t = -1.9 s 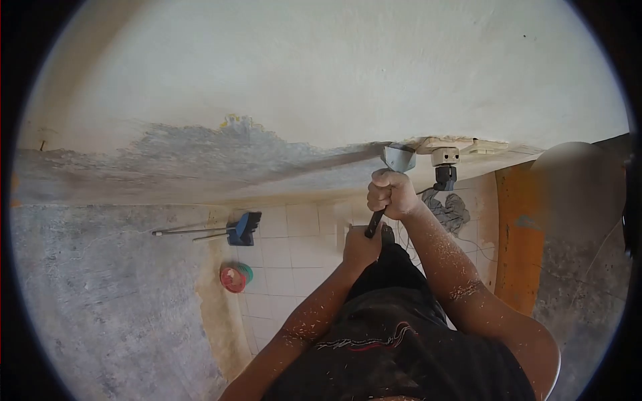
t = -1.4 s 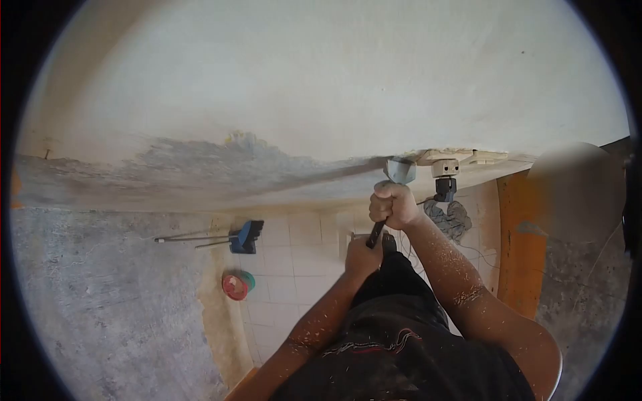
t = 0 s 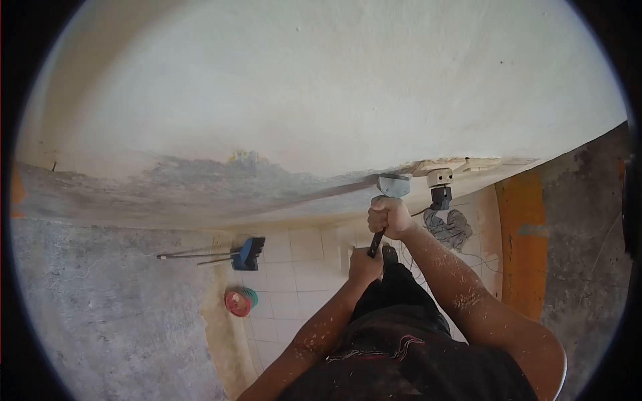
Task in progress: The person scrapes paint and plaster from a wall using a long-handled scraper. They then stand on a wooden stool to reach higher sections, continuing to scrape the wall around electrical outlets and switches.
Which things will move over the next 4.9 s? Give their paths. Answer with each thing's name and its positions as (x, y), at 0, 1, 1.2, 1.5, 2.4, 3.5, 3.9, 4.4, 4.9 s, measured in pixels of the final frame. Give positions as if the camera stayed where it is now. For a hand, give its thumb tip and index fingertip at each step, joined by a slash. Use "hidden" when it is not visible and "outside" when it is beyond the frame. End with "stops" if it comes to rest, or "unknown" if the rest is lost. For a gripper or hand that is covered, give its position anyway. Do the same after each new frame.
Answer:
long-handled scraper with black and orange handle: (382, 224) (323, 262) (320, 256) (328, 226) (326, 218) (344, 242) (341, 237) (343, 234) (340, 217)
left hand: (379, 244)/(375, 256) (331, 294)/(334, 301) (321, 292)/(328, 297) (329, 267)/(335, 270) (331, 257)/(330, 259) (351, 272)/(349, 268) (343, 267)/(354, 278) (348, 267)/(346, 269) (346, 262)/(337, 254)
right hand: (376, 201)/(391, 208) (299, 253)/(315, 262) (297, 240)/(313, 250) (300, 214)/(319, 219) (302, 204)/(314, 209) (319, 224)/(327, 228) (316, 219)/(323, 224) (317, 215)/(325, 218) (314, 205)/(328, 208)

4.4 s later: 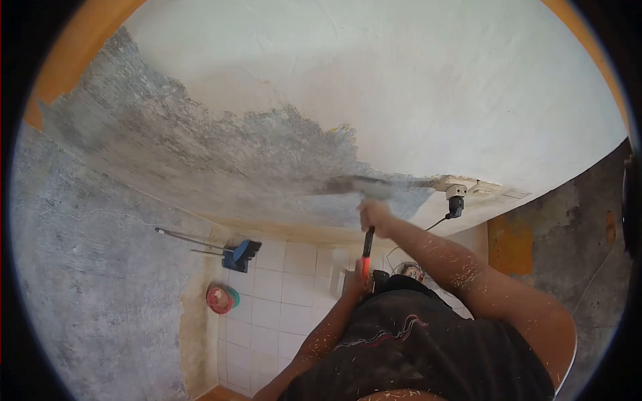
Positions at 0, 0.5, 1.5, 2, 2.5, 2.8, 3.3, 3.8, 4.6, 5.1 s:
long-handled scraper with black and orange handle: (370, 230) (372, 214) (371, 222) (369, 226) (368, 238) (367, 227) (366, 238) (361, 220) (364, 218) (357, 215)
left hand: (364, 264)/(360, 267) (362, 260)/(355, 253) (359, 255)/(365, 266) (365, 264)/(364, 269) (353, 266)/(365, 285) (350, 261)/(365, 280) (354, 270)/(365, 285) (344, 252)/(357, 272) (353, 256)/(363, 278) (343, 248)/(357, 271)
right hand: (359, 204)/(366, 208) (364, 193)/(375, 197) (363, 200)/(369, 205) (361, 205)/(367, 211) (358, 213)/(365, 217) (359, 205)/(364, 209) (357, 214)/(363, 221) (354, 199)/(359, 205) (351, 198)/(359, 203) (347, 204)/(353, 207)

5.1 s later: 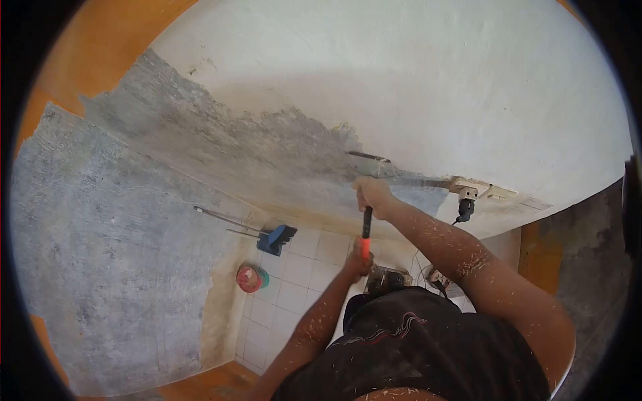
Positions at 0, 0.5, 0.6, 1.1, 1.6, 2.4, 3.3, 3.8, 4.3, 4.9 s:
long-handled scraper with black and orange handle: (368, 209) (373, 237) (370, 239) (385, 236) (406, 222) (406, 218) (401, 219) (395, 231) (391, 226) (386, 218)
left hand: (355, 238)/(366, 262) (354, 269)/(356, 282) (356, 274)/(350, 278) (380, 281)/(376, 285) (406, 253)/(400, 261) (405, 252)/(396, 260) (397, 255)/(390, 264) (392, 262)/(383, 271) (389, 260)/(380, 269) (383, 253)/(376, 263)
right hand: (357, 197)/(362, 200) (367, 217)/(372, 222) (371, 210)/(375, 215) (383, 205)/(390, 217) (398, 199)/(404, 205) (401, 198)/(407, 203) (396, 198)/(404, 202) (388, 205)/(392, 209) (382, 201)/(387, 205) (380, 195)/(387, 200)

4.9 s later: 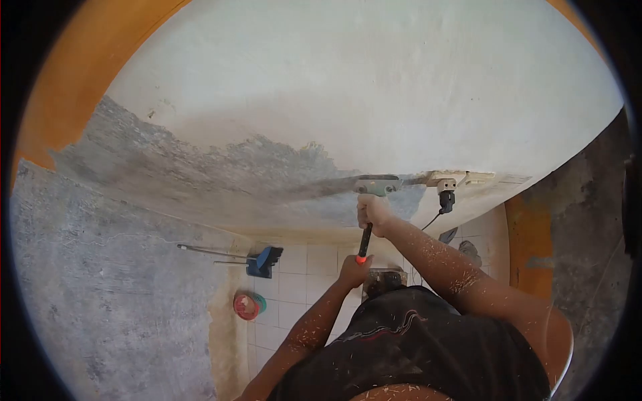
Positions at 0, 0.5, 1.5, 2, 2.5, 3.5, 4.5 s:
long-handled scraper with black and orange handle: (369, 225) (377, 238) (383, 224) (387, 232) (387, 229) (380, 236) (371, 226)
left hand: (373, 258)/(369, 270) (383, 266)/(375, 273) (386, 256)/(379, 267) (389, 263)/(382, 273) (389, 261)/(382, 272) (384, 263)/(378, 276) (379, 260)/(372, 272)
right hand: (359, 205)/(367, 208) (364, 212)/(370, 215) (376, 199)/(379, 203) (379, 206)/(384, 210) (380, 205)/(385, 209) (371, 208)/(377, 213) (364, 202)/(370, 206)

